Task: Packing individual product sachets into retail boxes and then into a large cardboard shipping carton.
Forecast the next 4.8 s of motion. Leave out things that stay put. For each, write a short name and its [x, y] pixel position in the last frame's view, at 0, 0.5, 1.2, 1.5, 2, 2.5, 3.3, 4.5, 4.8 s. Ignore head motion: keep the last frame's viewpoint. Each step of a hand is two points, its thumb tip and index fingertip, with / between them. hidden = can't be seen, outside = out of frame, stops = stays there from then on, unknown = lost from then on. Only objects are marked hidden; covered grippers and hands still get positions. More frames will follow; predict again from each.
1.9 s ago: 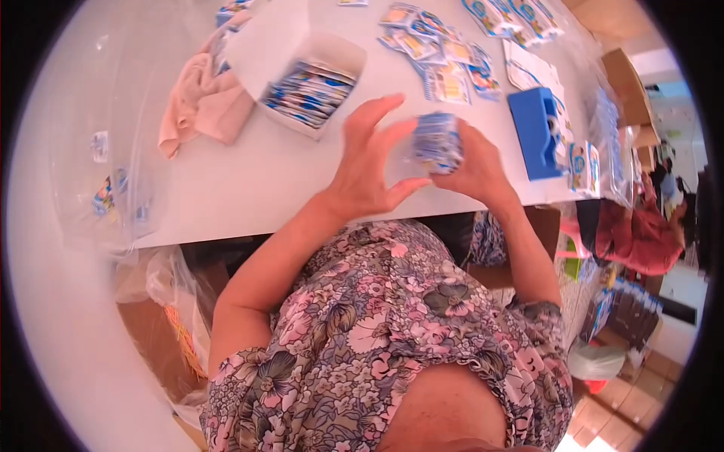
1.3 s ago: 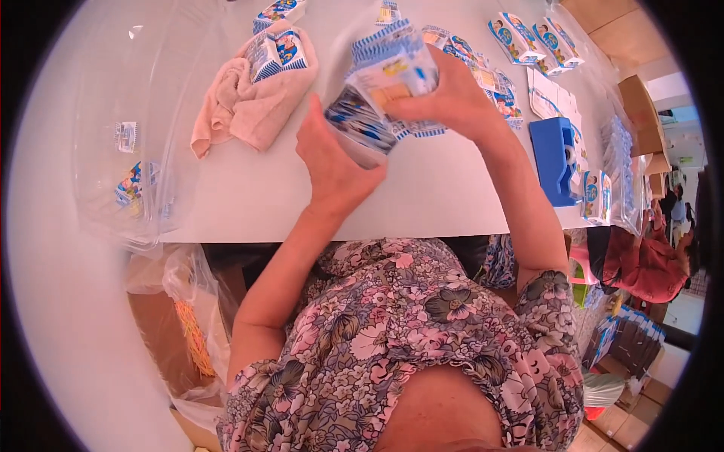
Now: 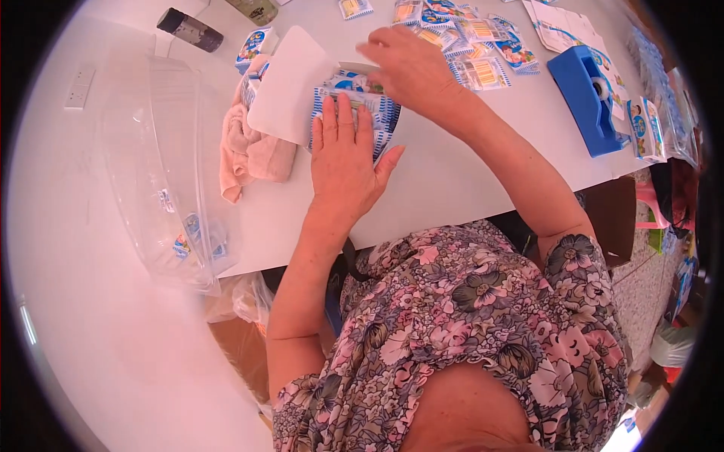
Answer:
stack of blue and white sachets: [355, 113] [367, 119] [355, 124] [351, 128] [364, 148] [367, 137] [365, 132] hidden hidden
white and blue retail box: [353, 111] [360, 120] [356, 124] [362, 135] [365, 144] [362, 140] [369, 138] [386, 115] [386, 106]
left hand: [397, 148]/[360, 109] [394, 157]/[356, 100] [411, 142]/[384, 79] [411, 177]/[408, 112] [383, 196]/[370, 176] [402, 200]/[358, 140] [416, 196]/[405, 139] [372, 154]/[374, 116] [372, 153]/[371, 122]
right hand: [372, 68]/[371, 62] [393, 98]/[386, 95] [385, 112]/[367, 90] [344, 19]/[321, 51] [312, 96]/[326, 130] [401, 137]/[389, 105] [413, 103]/[391, 68] [425, 153]/[381, 110] [424, 132]/[389, 101]

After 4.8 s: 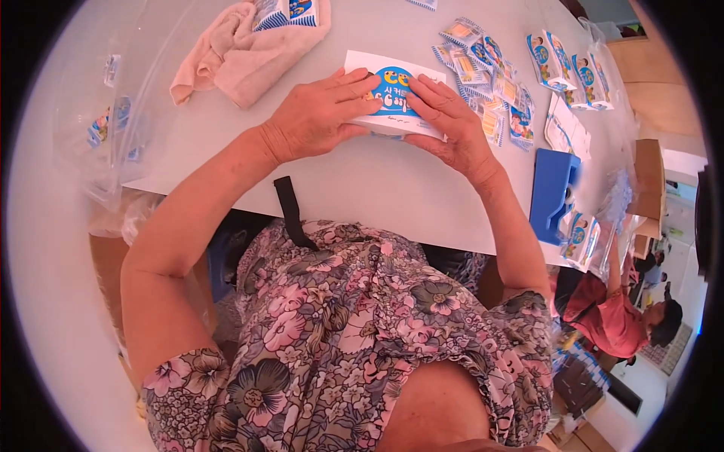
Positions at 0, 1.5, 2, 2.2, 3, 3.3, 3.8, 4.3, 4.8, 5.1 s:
white and blue retail box: [394, 96] [404, 99] [434, 136] [434, 135] [451, 131] [449, 132] [436, 132] [450, 202] [595, 69] [571, 53]
strip of clear tape: hidden hidden [556, 229] [558, 230] [452, 172] [433, 158] hidden hidden hidden hidden
left hand: [353, 130]/[377, 102] [373, 129]/[374, 96] [404, 159]/[402, 132] [403, 159]/[403, 133] [425, 159]/[421, 131] [423, 157]/[422, 133] [407, 153]/[420, 123] [393, 195]/[419, 135] [378, 158]/[389, 120] [386, 163]/[390, 126]
right hand: [412, 140]/[405, 94] [426, 159]/[431, 140] [561, 228]/[554, 227] [566, 234]/[560, 230] [457, 176]/[449, 181] [439, 157]/[429, 172] [431, 137]/[460, 108] [434, 235]/[471, 180] [575, 74]/[599, 74] [561, 63]/[581, 65]

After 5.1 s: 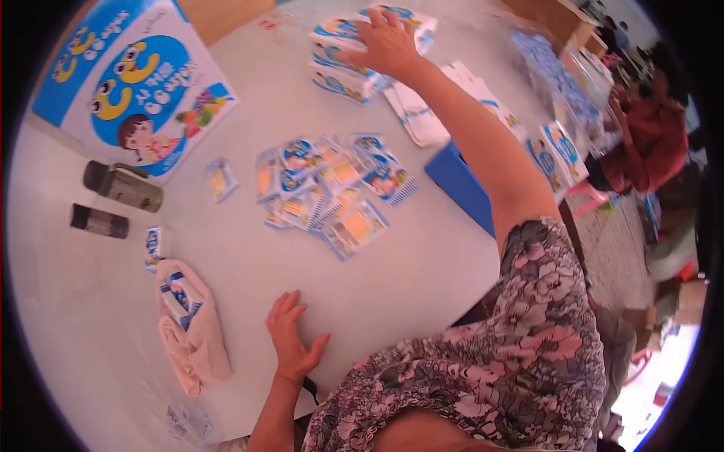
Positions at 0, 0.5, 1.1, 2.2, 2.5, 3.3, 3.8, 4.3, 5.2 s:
white and blue retail box: [441, 104] [459, 111] [465, 111] [290, 321] [310, 334] [331, 336] [336, 328] [258, 334] [235, 319]
blue and white sachet: [222, 180] [222, 180] [222, 180] [222, 180] [222, 180] [222, 180] [222, 180] [220, 181] [337, 289]
left hand: [329, 333]/[306, 309] [328, 330]/[307, 309] [327, 328]/[308, 309] [338, 344]/[243, 316] [345, 359]/[263, 338] [306, 345]/[291, 330] [314, 332]/[283, 308] [281, 353]/[281, 347] [335, 344]/[331, 329]
right hand: [357, 60]/[371, 32] [469, 128]/[469, 95] [481, 100]/[477, 73] [322, 352]/[286, 346] [356, 350]/[321, 328] [349, 314]/[324, 306] [344, 312]/[326, 283] [235, 204]/[232, 181] [397, 320]/[390, 293]

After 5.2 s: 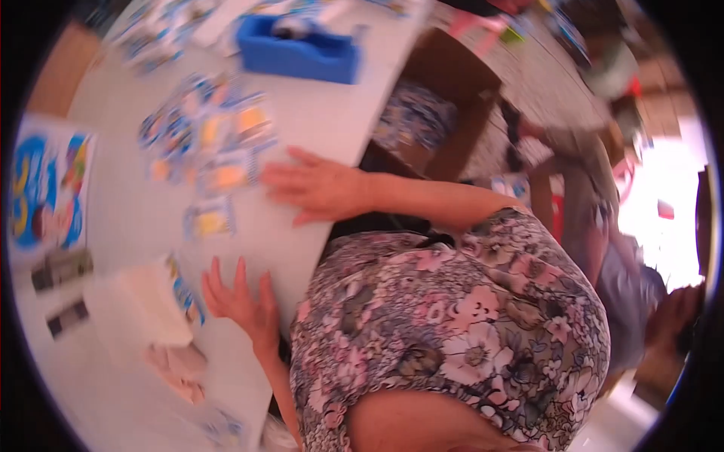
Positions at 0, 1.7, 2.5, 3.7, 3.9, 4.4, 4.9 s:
blue and white sachet: [210, 217] [210, 217] [210, 217] [210, 217] [210, 217] [239, 206] [249, 247]
handful of blue and white sachets: hidden [414, 163] [393, 129] [294, 40] [197, 103] [190, 131] [190, 131]
left hand: [256, 277]/[238, 262] [384, 173]/[388, 165] [355, 190]/[362, 185] [291, 227]/[258, 208] [245, 203]/[196, 197] [250, 208]/[214, 195] [248, 252]/[236, 244]
right hand: [299, 221]/[271, 197] [423, 146]/[414, 150] [395, 119]/[396, 125] [291, 53]/[276, 54] [184, 115]/[186, 115] [232, 164]/[211, 147] [264, 222]/[261, 217]

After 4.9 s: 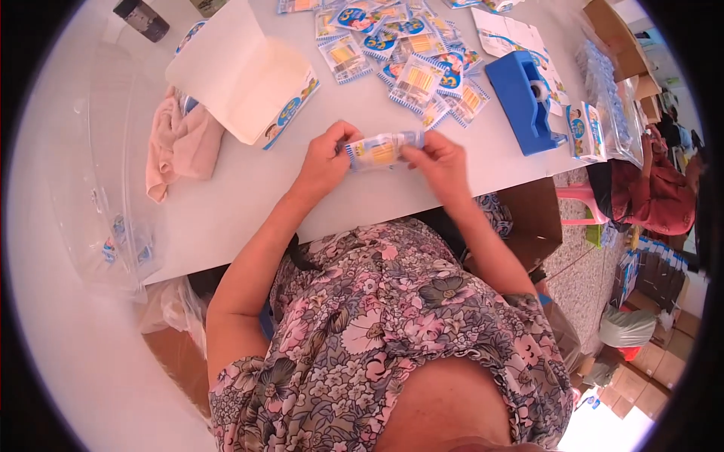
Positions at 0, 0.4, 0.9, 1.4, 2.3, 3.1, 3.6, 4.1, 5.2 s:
blue and white sachet: [371, 151] [391, 159] [387, 145] [349, 138] [416, 158] [423, 169] [418, 175] [411, 186] [385, 134]
blue and white sachet: [417, 81] [414, 91] [418, 97] [411, 147] [423, 166] [427, 170] hidden hidden hidden
blue and white sachet: hidden hidden hidden [425, 108] [425, 108] [425, 108] [419, 119] [410, 182] hidden
blue and white sachet: [466, 102] [466, 102] [466, 102] [466, 102] [466, 102] [466, 102] [466, 102] [453, 110] [479, 156]
left hand: [360, 154]/[358, 140] [373, 177]/[386, 148] [377, 161]/[374, 141] [327, 147]/[335, 132] [397, 168]/[403, 142] [406, 174]/[411, 158] [399, 182]/[402, 166] [392, 196]/[403, 169] [374, 156]/[373, 139]
right hand: [401, 151]/[400, 146] [436, 83]/[419, 71] [431, 110]/[432, 99] [409, 159]/[421, 139] [430, 169]/[436, 144] [428, 177]/[436, 161] [430, 142]/[432, 121] [468, 132]/[455, 110] [483, 158]/[476, 147]

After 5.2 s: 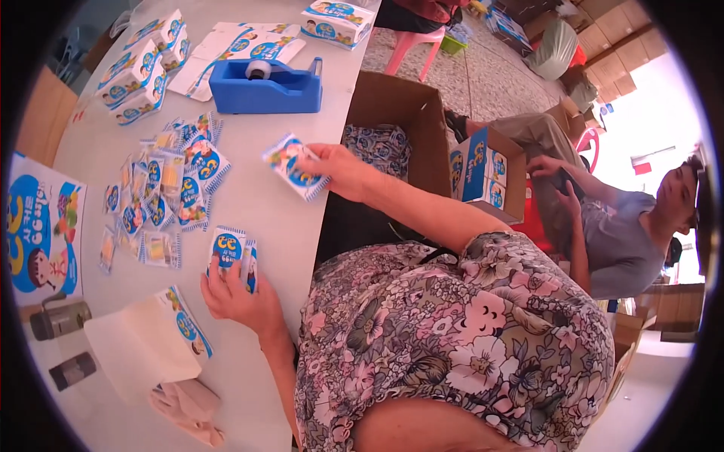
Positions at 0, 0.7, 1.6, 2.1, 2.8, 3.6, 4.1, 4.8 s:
blue and white sachet: [295, 165] [308, 198] [365, 91] [472, 137] [412, 159] [278, 161] [276, 158] [246, 189]
blue and white sachet: hidden hidden hidden hidden hidden hidden outside [232, 247]
left hand: [252, 268]/[236, 265] [260, 271]/[247, 269] [262, 280]/[255, 275] [253, 273]/[245, 268] [310, 244]/[299, 227] outside outside [224, 266]/[206, 242]
right hand: [298, 162]/[287, 161] [300, 197]/[292, 196] [366, 80]/[355, 84] [469, 133]/[471, 129] [410, 149]/[401, 151] [274, 145]/[269, 118] [271, 147]/[263, 125] [259, 262]/[215, 221]

